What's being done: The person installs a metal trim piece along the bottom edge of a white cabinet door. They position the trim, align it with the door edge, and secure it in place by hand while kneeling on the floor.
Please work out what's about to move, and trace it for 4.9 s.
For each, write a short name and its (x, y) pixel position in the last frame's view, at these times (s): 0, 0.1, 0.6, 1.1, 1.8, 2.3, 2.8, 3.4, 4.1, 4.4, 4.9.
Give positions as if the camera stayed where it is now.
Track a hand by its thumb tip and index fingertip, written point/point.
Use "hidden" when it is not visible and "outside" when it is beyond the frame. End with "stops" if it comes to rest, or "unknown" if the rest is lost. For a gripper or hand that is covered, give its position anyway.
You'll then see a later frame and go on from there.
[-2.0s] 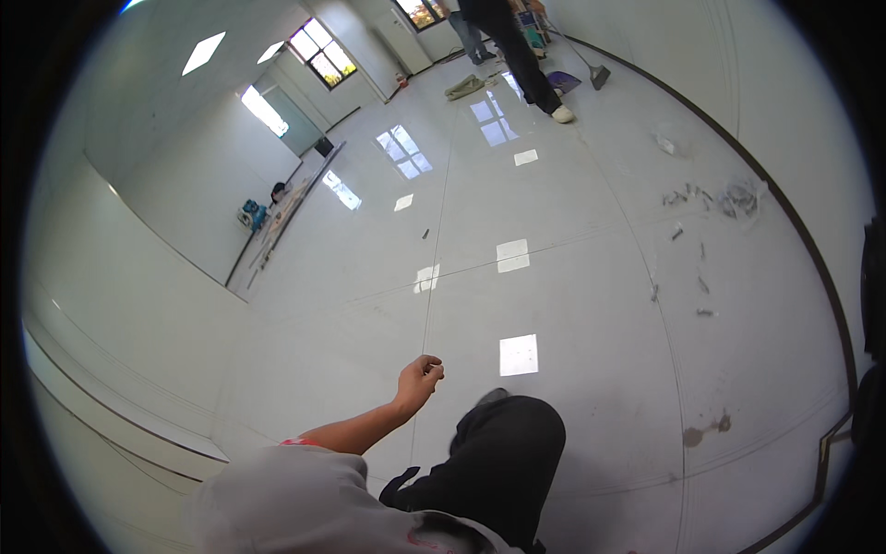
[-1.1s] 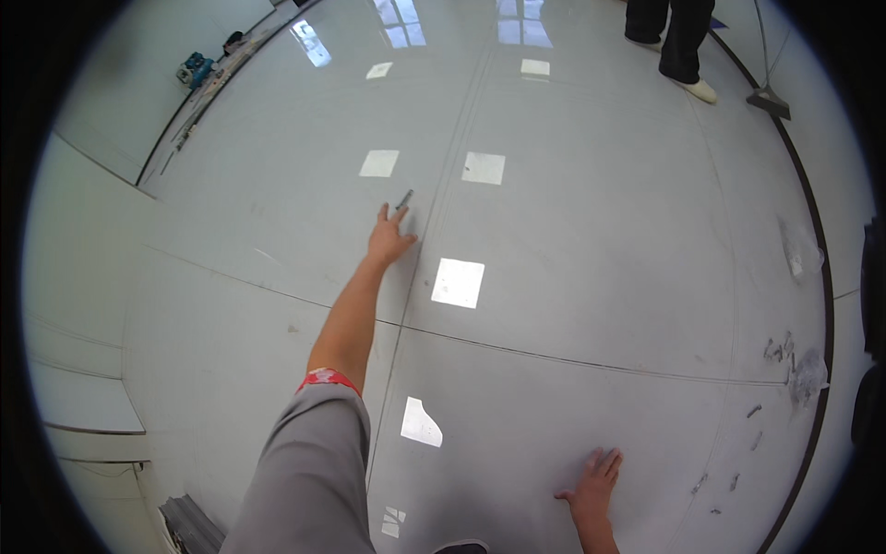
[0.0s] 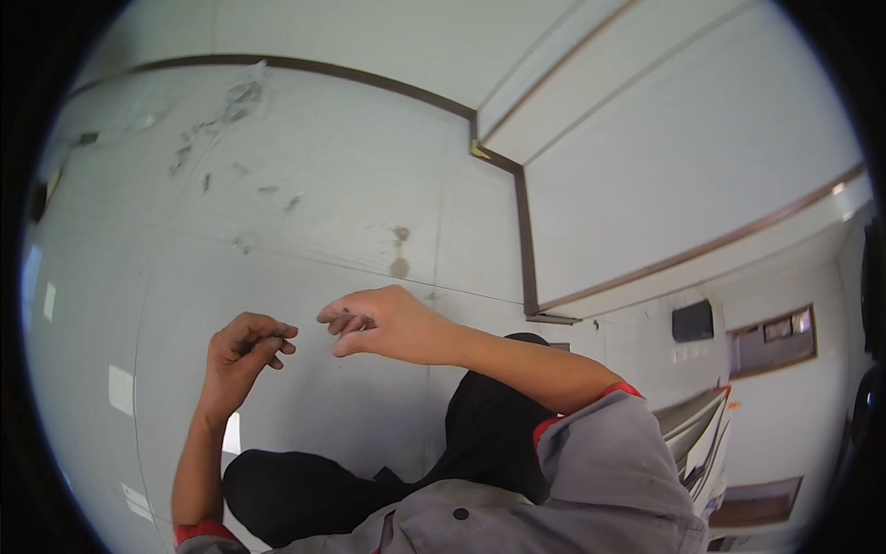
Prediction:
small dark trim corner connector: (277, 341) (371, 307) (586, 284) (549, 302) (525, 317) (531, 312) (527, 300) (522, 315) stops
small dark trim corner connector: (357, 323) (450, 309) (604, 317) (539, 343) (529, 334) (526, 334) (555, 330) hidden hidden hidden hidden
left hand: (275, 342)/(280, 332) (359, 319)/(368, 311) (563, 285)/(560, 284) (529, 306)/(529, 305) (515, 330)/(515, 329) (524, 322)/(523, 320) (516, 307)/(515, 303) (513, 320)/(511, 318) stops
right hand: (344, 354)/(330, 323) (443, 336)/(427, 312) (595, 319)/(593, 315) (537, 346)/(531, 341) (523, 328)/(520, 327) (520, 331)/(519, 330) (552, 329)/(553, 323) (542, 325)/(544, 317) stops

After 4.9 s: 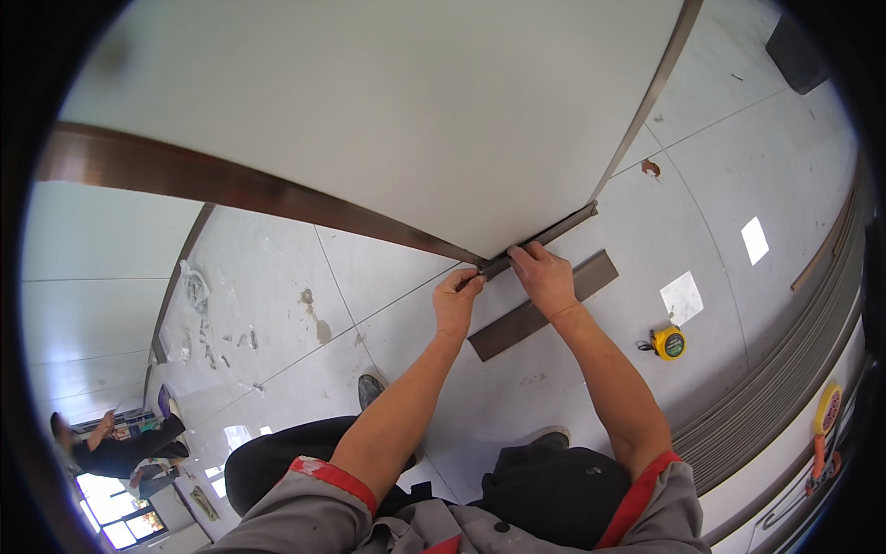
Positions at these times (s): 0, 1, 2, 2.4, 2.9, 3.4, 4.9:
small dark trim corner connector: (467, 281) (467, 280) (465, 280) (468, 276) (469, 275) (472, 271) (458, 234)
small dark trim corner connector: hidden hidden (600, 217) (602, 215) (598, 215) (605, 219) (517, 286)
left hand: (481, 280)/(478, 274) (480, 277)/(474, 275) (479, 277)/(473, 275) (481, 276)/(475, 273) (484, 274)/(476, 270) (484, 273)/(475, 268) (472, 241)/(476, 239)
right hand: (516, 262)/(515, 252) (529, 254)/(534, 247) (590, 215)/(597, 202) (587, 217)/(599, 202) (587, 217)/(598, 201) (592, 219)/(606, 208) (500, 280)/(509, 278)

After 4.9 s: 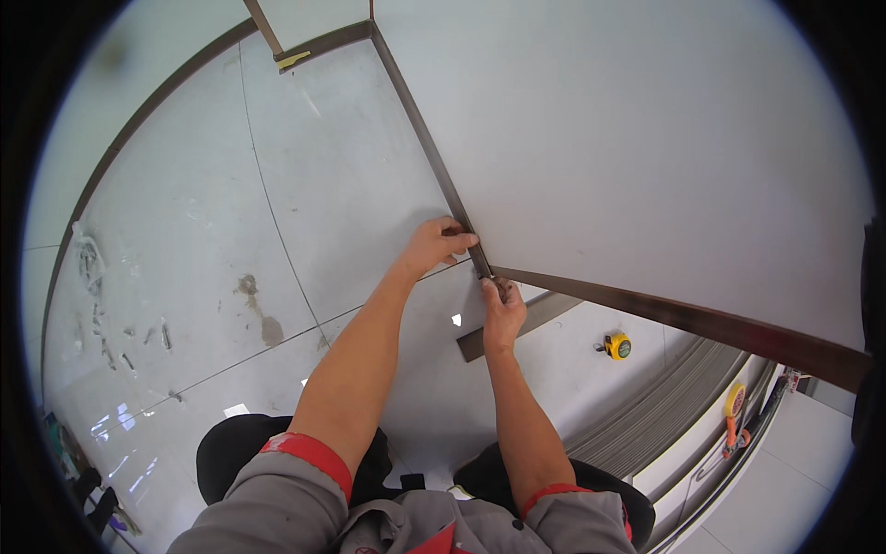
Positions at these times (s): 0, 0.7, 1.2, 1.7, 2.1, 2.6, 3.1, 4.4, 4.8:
small dark trim corner connector: (453, 231) (450, 227) (451, 239) (458, 248) (464, 256) (455, 228) (456, 224) (455, 229) (454, 234)
left hand: (473, 243)/(467, 238) (471, 236)/(461, 229) (468, 252)/(463, 240) (473, 275)/(465, 260) (476, 267)/(467, 256) (473, 239)/(464, 234) stops

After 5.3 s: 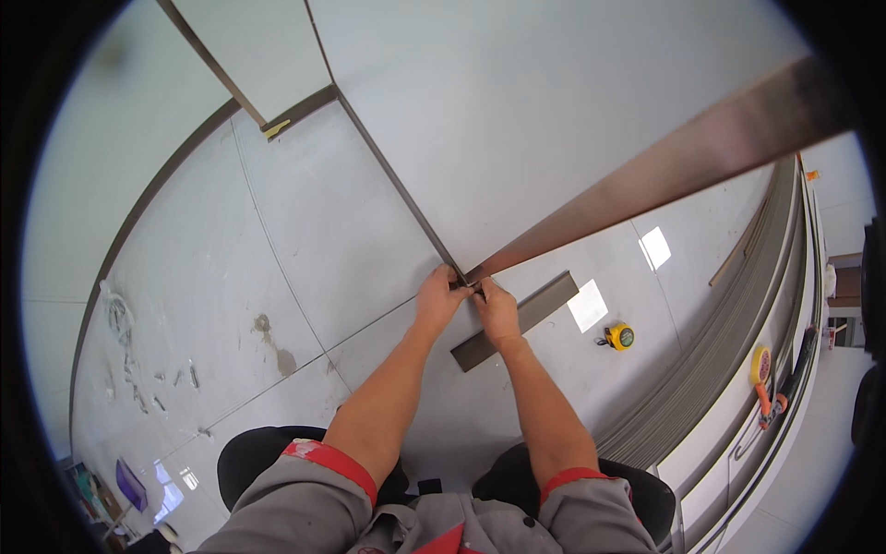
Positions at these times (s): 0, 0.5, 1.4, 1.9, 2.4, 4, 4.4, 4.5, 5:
small dark trim corner connector: (455, 284) (449, 285) (435, 287) (432, 290) (436, 292) hidden hidden hidden hidden
left hand: (469, 291)/(453, 280) (465, 291)/(446, 281) (456, 291)/(438, 285) (451, 293)/(435, 283) (459, 293)/(445, 289) outside outside (744, 550)/outside (808, 341)/(798, 354)
right hand: (473, 294)/(480, 290) (568, 375)/(564, 373) (530, 443)/(531, 448) (527, 446)/(529, 454) (529, 442)/(532, 451) (726, 539)/(715, 542) (818, 328)/(815, 330) (827, 261)/(824, 263) (757, 31)/(749, 28)

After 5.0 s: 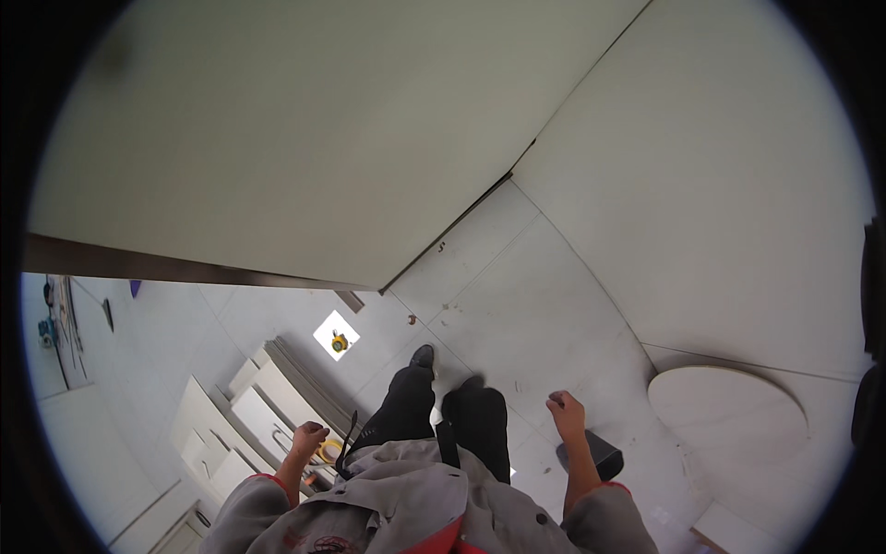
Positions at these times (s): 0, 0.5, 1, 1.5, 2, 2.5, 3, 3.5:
small dark trim corner connector: hidden hidden (494, 250) (438, 251) (433, 251) hidden hidden hidden
left hand: (325, 433)/(321, 433) (400, 415)/(396, 414) (395, 329)/(387, 326) (385, 295)/(375, 289) (387, 291)/(378, 285) (386, 290)/(379, 285) (386, 291)/(378, 285) (382, 296)/(375, 292)
right hand: (548, 405)/(551, 400) (572, 306)/(573, 301) (491, 256)/(490, 251) (439, 253)/(435, 248) (431, 253)/(427, 247) (431, 258)/(425, 249) (430, 259)/(425, 250) (443, 249)/(440, 244)

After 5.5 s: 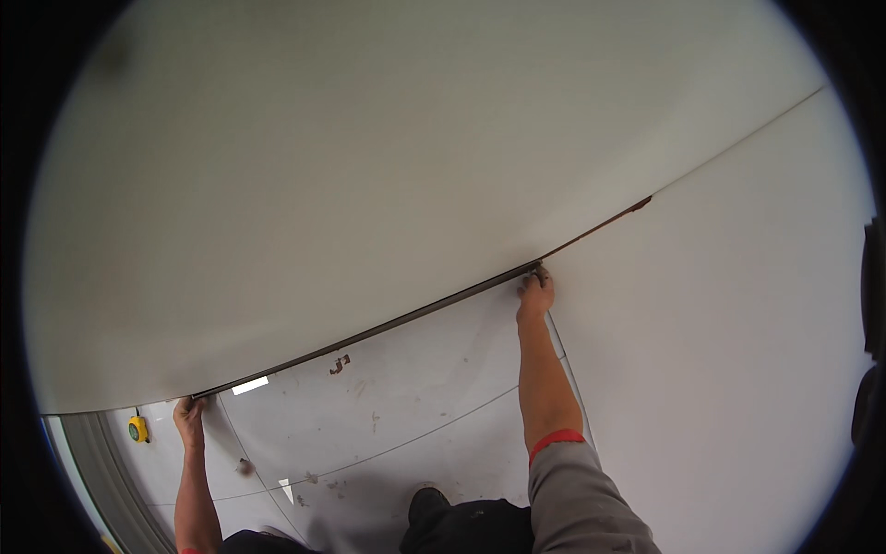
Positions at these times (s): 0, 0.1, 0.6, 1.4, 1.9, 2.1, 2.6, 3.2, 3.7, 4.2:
small dark trim corner connector: (194, 400) (197, 400) (205, 386) (209, 378) (208, 380) (210, 378) (210, 378) (201, 390) (194, 399) (196, 397)
left hand: (199, 401)/(196, 388) (201, 402)/(199, 389) (217, 382)/(213, 371) (218, 379)/(214, 372) (215, 381)/(212, 372) (217, 378)/(214, 371) (218, 377)/(214, 371) (212, 384)/(210, 378) (198, 398)/(199, 395) (200, 397)/(201, 392)
right hand: (531, 277)/(535, 264) (532, 275)/(534, 264) (558, 271)/(561, 263) (561, 268)/(564, 262) (561, 268)/(563, 261) (562, 269)/(565, 261) (563, 268)/(566, 261) (556, 268)/(555, 263) (528, 268)/(531, 261) (522, 271)/(517, 264)

